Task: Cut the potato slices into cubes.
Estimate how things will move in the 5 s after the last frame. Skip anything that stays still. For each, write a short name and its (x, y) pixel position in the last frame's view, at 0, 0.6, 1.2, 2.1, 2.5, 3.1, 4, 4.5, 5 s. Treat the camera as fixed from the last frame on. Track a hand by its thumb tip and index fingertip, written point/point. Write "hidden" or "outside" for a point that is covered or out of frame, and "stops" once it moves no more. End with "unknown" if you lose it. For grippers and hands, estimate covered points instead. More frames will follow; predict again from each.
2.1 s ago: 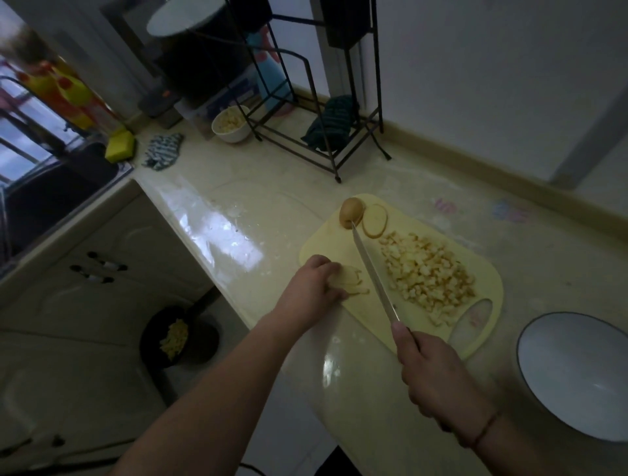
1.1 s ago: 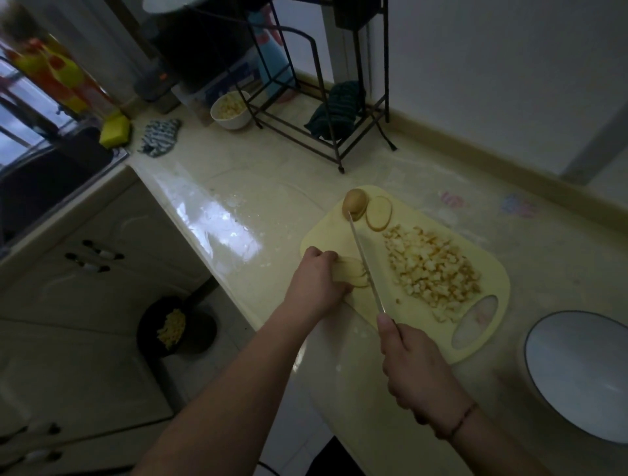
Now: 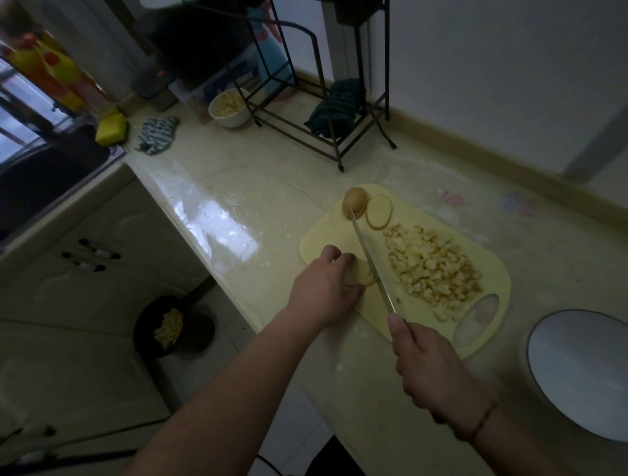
steel cleaver: (374, 265) (368, 277) (377, 264) (385, 265) (365, 275) (373, 281) (365, 272) (363, 283) (373, 276)
bunch of potato strips: (359, 272) hidden hidden hidden (370, 275) (373, 273) stops
left hand: (362, 282)/(351, 251) (364, 287)/(366, 282) (365, 280)/(366, 279) (365, 281)/(362, 283) (360, 283)/(357, 279) (361, 282)/(360, 275) (354, 287)/(353, 283) stops
right hand: (392, 312)/(398, 354) (388, 318)/(400, 362) (401, 295)/(410, 341) (411, 293)/(419, 339) (389, 315)/(410, 362) (398, 323)/(420, 371) (392, 310)/(416, 359) (386, 322)/(405, 369) (396, 308)/(408, 357)

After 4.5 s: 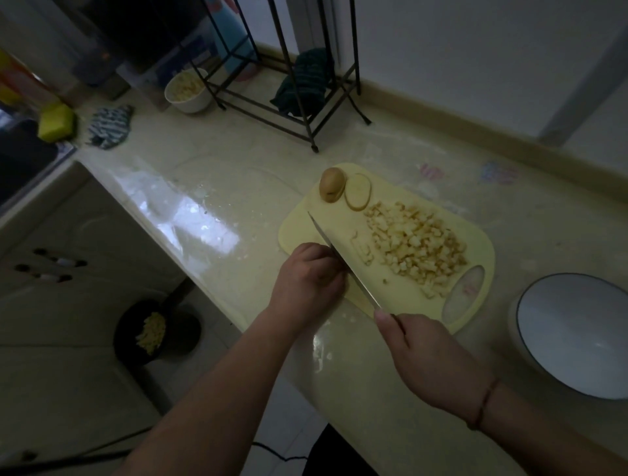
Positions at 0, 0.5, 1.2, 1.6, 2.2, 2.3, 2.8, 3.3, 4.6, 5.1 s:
steel cleaver: (347, 267) (358, 258) (347, 279) (335, 263) (339, 257) (338, 255) (335, 266) (343, 246) (348, 253) (324, 261)
left hand: (342, 269)/(341, 264) (341, 270)/(340, 268) (335, 273)/(334, 268) (335, 273)/(335, 268) (335, 264)/(329, 269) (335, 264)/(330, 267) (333, 268)/(332, 262) (332, 266)/(330, 267) (328, 271)/(327, 268) (322, 272)/(318, 270)
right hand: (375, 306)/(398, 351) (384, 289)/(400, 339) (378, 323)/(406, 369) (362, 299)/(384, 343) (371, 293)/(399, 338) (367, 291)/(394, 336) (363, 302)/(391, 346) (371, 272)/(390, 315) (376, 282)/(393, 327) (355, 298)/(384, 343)

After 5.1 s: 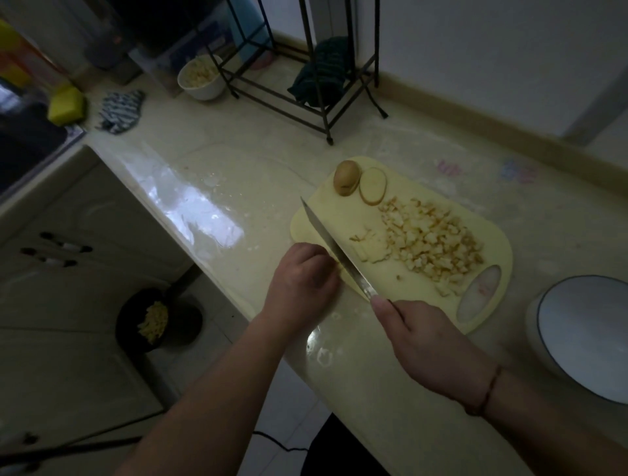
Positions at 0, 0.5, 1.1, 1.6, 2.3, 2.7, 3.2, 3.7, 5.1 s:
steel cleaver: (341, 254) (336, 254) (379, 260) (389, 257) (412, 282) (404, 294) (375, 274) (368, 269) (404, 263)
oval potato slice stack: (373, 185) (373, 185) (373, 185) (373, 185) (373, 185) (373, 185) (373, 185) hidden (328, 243)
left hand: (334, 266)/(331, 264) (336, 267)/(337, 261) (334, 266)/(331, 264) (366, 257)/(370, 253) (329, 247)/(342, 238) (408, 292)/(398, 290) (371, 195)/(377, 185) (376, 194)/(392, 170) (327, 224)/(337, 219)
right hand: (371, 292)/(400, 339) (362, 292)/(385, 334) (412, 298)/(427, 344) (418, 293)/(436, 339) (438, 327)/(468, 359) (396, 332)/(422, 327) (379, 307)/(409, 299) (375, 312)/(416, 307) (448, 295)/(454, 344)

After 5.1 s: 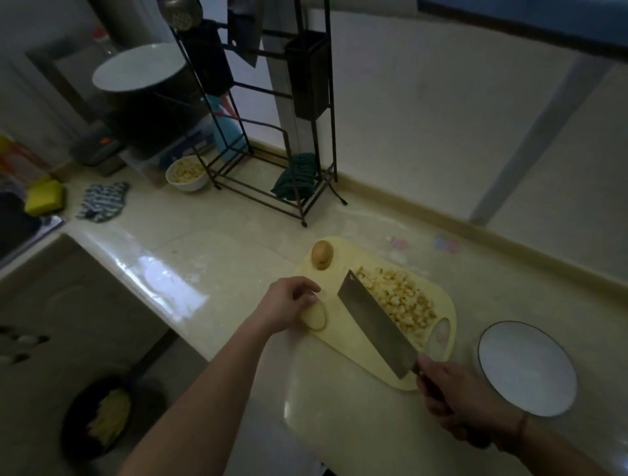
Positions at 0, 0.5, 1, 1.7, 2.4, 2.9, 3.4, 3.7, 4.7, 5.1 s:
steel cleaver: (379, 326) (358, 327) (341, 325) (338, 323) (342, 305) (329, 312) (328, 311) (341, 310) (331, 317) (337, 314)
oval potato slice stack: (314, 313) (326, 317) (328, 320) (331, 324) (329, 323) (329, 323) (331, 326) (329, 325) (328, 328) (323, 323)
left hand: (311, 296)/(319, 291) (333, 341)/(320, 308) (331, 334)/(331, 326) (328, 332)/(329, 319) (328, 330)/(328, 320) (327, 330)/(323, 321) (326, 328)/(326, 316) (327, 327)/(325, 321) (325, 326)/(323, 324) (324, 328)/(320, 325)
right hand: (415, 348)/(425, 388) (384, 357)/(399, 396) (367, 354)/(390, 390) (367, 353)/(388, 390) (367, 325)/(384, 364) (357, 341)/(386, 375) (356, 340)/(383, 377) (369, 328)/(381, 368) (359, 346)/(382, 384) (364, 340)/(387, 377)

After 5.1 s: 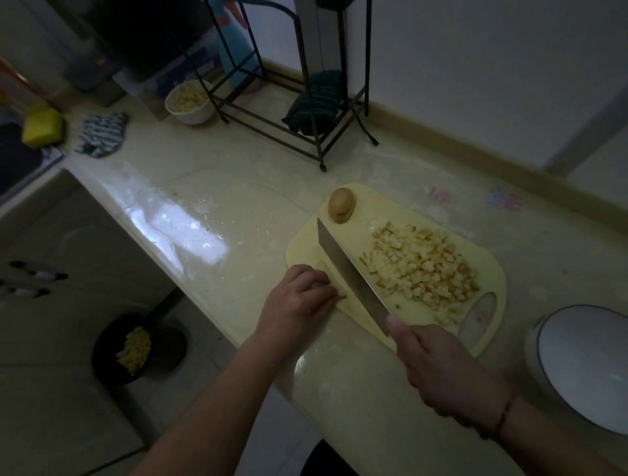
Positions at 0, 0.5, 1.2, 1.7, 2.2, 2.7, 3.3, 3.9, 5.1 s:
steel cleaver: (354, 279) (351, 282) (354, 282) (355, 261) (350, 256) (338, 266) (335, 269) (334, 277) (365, 279)
oval potato slice stack: (337, 287) (344, 285) (349, 280) hidden hidden hidden hidden (337, 285) (337, 285)
left hand: (338, 292)/(333, 288) (340, 290)/(338, 286) (344, 282)/(343, 278) (344, 282)/(341, 281) (344, 282)/(340, 281) (335, 283)/(333, 281) (336, 280)/(336, 278) (318, 275)/(313, 267) (248, 196)/(243, 187)
right hand: (386, 314)/(411, 360) (388, 326)/(419, 368) (390, 324)/(417, 368) (391, 284)/(404, 330) (380, 280)/(393, 331) (373, 300)/(398, 343) (366, 305)/(393, 349) (361, 310)/(387, 353) (397, 326)/(422, 379)

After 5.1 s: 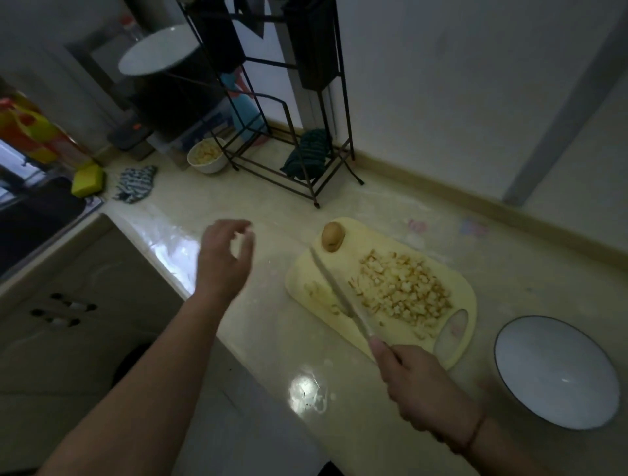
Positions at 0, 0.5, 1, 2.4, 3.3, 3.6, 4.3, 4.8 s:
steel cleaver: (342, 296) (360, 290) (349, 292) (352, 290) (352, 284) (346, 279) (354, 286) (358, 286)
left hand: (250, 232)/(248, 225) (334, 307)/(342, 278) (329, 297)/(319, 274) (330, 312)/(327, 309) (338, 305)/(321, 277) (338, 304)/(320, 276) (336, 301)/(325, 278) (339, 301)/(340, 280)
right hand: (368, 334)/(391, 380) (382, 315)/(396, 359) (376, 317)/(392, 358) (378, 314)/(391, 356) (374, 320)/(388, 363) (366, 315)/(380, 357) (378, 313)/(391, 356) (385, 311)/(397, 352)

